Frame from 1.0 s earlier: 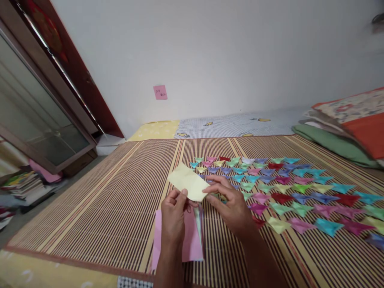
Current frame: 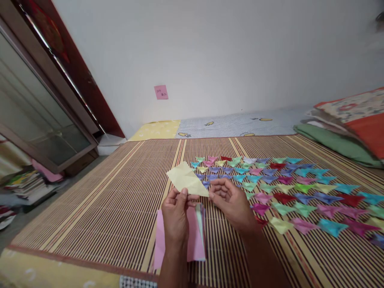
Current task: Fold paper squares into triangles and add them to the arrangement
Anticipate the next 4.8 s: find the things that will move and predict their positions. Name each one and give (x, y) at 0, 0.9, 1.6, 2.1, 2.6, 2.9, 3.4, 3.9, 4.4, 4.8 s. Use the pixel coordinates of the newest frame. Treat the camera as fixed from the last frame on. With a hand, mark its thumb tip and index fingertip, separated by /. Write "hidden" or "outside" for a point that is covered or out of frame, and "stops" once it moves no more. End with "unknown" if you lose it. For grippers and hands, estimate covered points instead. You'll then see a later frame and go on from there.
pale yellow paper square: (187, 179) (214, 211) (196, 191) (194, 194) (197, 184) (196, 184) (199, 192) (207, 195) (199, 195) (201, 198)
left hand: (191, 187)/(186, 192) (205, 195)/(199, 192) (194, 191)/(192, 195) (188, 191)/(186, 197) (198, 191)/(196, 193) (197, 190)/(192, 195) (195, 191)/(192, 197) (201, 190)/(199, 197) (204, 195)/(199, 181) (199, 193)/(200, 187)
right hand: (208, 192)/(210, 186) (210, 194)/(209, 195) (207, 190)/(212, 193) (209, 204)/(199, 199) (208, 189)/(209, 195) (209, 189)/(211, 193) (212, 188)/(209, 189) (207, 194)/(205, 197) (208, 193)/(198, 189) (210, 191)/(201, 187)

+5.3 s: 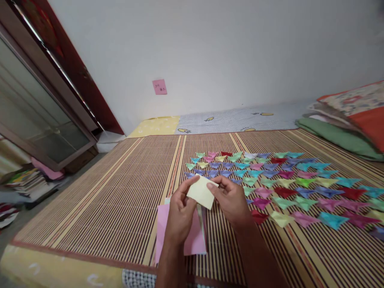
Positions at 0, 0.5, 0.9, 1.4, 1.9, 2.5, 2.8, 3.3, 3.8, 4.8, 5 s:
pale yellow paper square: (202, 192) (205, 193) (205, 196) (192, 190) (201, 200) (208, 198) (202, 195) (198, 199) (198, 198) (198, 201) (198, 203)
left hand: (200, 192)/(198, 176) (200, 187)/(203, 191) (200, 187)/(201, 195) (183, 181)/(184, 186) (196, 186)/(197, 191) (201, 191)/(205, 183) (191, 184)/(202, 188) (185, 181)/(197, 190) (197, 191)/(196, 194) (200, 190)/(196, 195) (201, 192)/(197, 196)
right hand: (207, 183)/(208, 185) (204, 186)/(208, 190) (205, 186)/(205, 190) (198, 196)/(203, 200) (201, 189)/(207, 195) (208, 185)/(210, 188) (208, 183)/(204, 180) (206, 195)/(202, 192) (201, 189)/(206, 196) (200, 189)/(207, 198) (199, 191)/(206, 199)

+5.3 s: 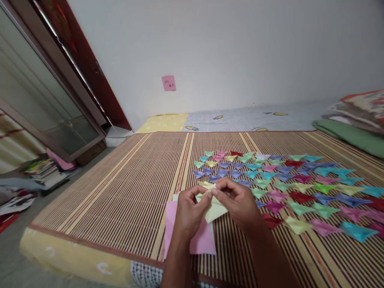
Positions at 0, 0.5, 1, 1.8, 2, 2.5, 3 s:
pale yellow paper square: (214, 206) (215, 203) (215, 203) (216, 207) (216, 208) (206, 196) (211, 198)
left hand: (218, 194)/(213, 198) (217, 192)/(209, 197) (218, 192)/(206, 197) (222, 197)/(213, 200) (218, 195)/(214, 203) (206, 188)/(203, 194) (214, 190)/(210, 196)
right hand: (213, 189)/(215, 195) (215, 187)/(220, 194) (216, 186)/(223, 194) (214, 189)/(221, 189) (214, 188)/(218, 187) (211, 192)/(214, 201) (209, 192)/(212, 197)

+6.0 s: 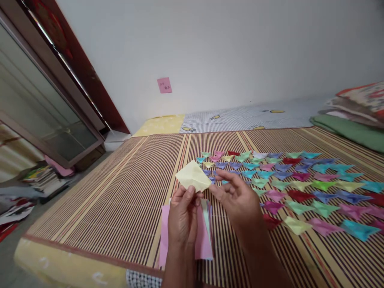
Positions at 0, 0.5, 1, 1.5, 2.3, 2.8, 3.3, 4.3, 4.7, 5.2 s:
pale yellow paper square: (193, 177) (207, 184) (201, 190) (194, 188) (197, 193) (198, 192) (197, 187) (197, 189) stops
left hand: (197, 186)/(192, 185) (206, 190)/(196, 185) (202, 191)/(195, 193) (197, 190)/(197, 189) (203, 193)/(205, 199) (202, 193)/(203, 198) (198, 191)/(199, 200) (198, 189)/(193, 197) (196, 187)/(188, 186) (198, 190)/(192, 187)
right hand: (210, 189)/(214, 177) (204, 189)/(205, 195) (206, 191)/(206, 192) (203, 189)/(204, 194) (204, 189)/(203, 191) (203, 192)/(207, 198) stops

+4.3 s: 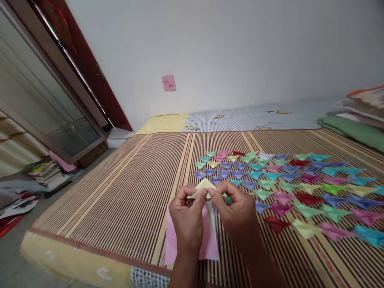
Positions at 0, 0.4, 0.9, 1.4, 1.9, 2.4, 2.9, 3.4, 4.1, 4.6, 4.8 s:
pale yellow paper square: (205, 188) (204, 189) (203, 189) (200, 189) (196, 189) (205, 195) (212, 194) (216, 195) (206, 200) (204, 193) (206, 192)
left hand: (206, 188)/(200, 196) (204, 186)/(195, 185) (206, 189)/(199, 186) (201, 188)/(191, 181) (195, 186)/(184, 179) (218, 196)/(202, 179) (218, 198)/(215, 210) (210, 194)/(213, 210) (221, 202)/(215, 213) (212, 193)/(208, 206) (212, 193)/(208, 207)
right hand: (212, 188)/(215, 200) (211, 189)/(214, 200) (212, 188)/(216, 201) (204, 189)/(208, 193) (212, 187)/(212, 196) (212, 186)/(212, 196) (214, 183)/(216, 194) (217, 184)/(220, 195) (211, 189)/(213, 199) (212, 192)/(220, 205) (222, 185)/(229, 198)

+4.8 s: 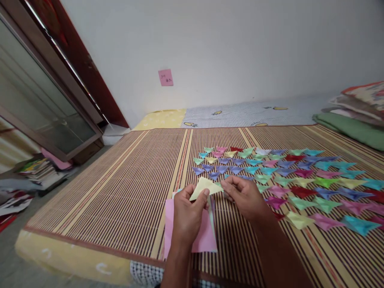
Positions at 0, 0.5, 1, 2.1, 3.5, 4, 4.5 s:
pale yellow paper square: (205, 187) (215, 195) (209, 197) (194, 184) (204, 182) (205, 180) (196, 187)
left hand: (210, 188)/(206, 202) (217, 195)/(222, 210) (216, 197)/(214, 205) (194, 182)/(190, 183) (191, 188)/(186, 180) (208, 186)/(205, 190) (200, 186)/(209, 186)
right hand: (220, 180)/(226, 193) (216, 181)/(218, 191) (210, 187)/(211, 194) (197, 202)/(204, 208) (212, 185)/(213, 192) (211, 186)/(211, 194) (206, 187)/(204, 197)

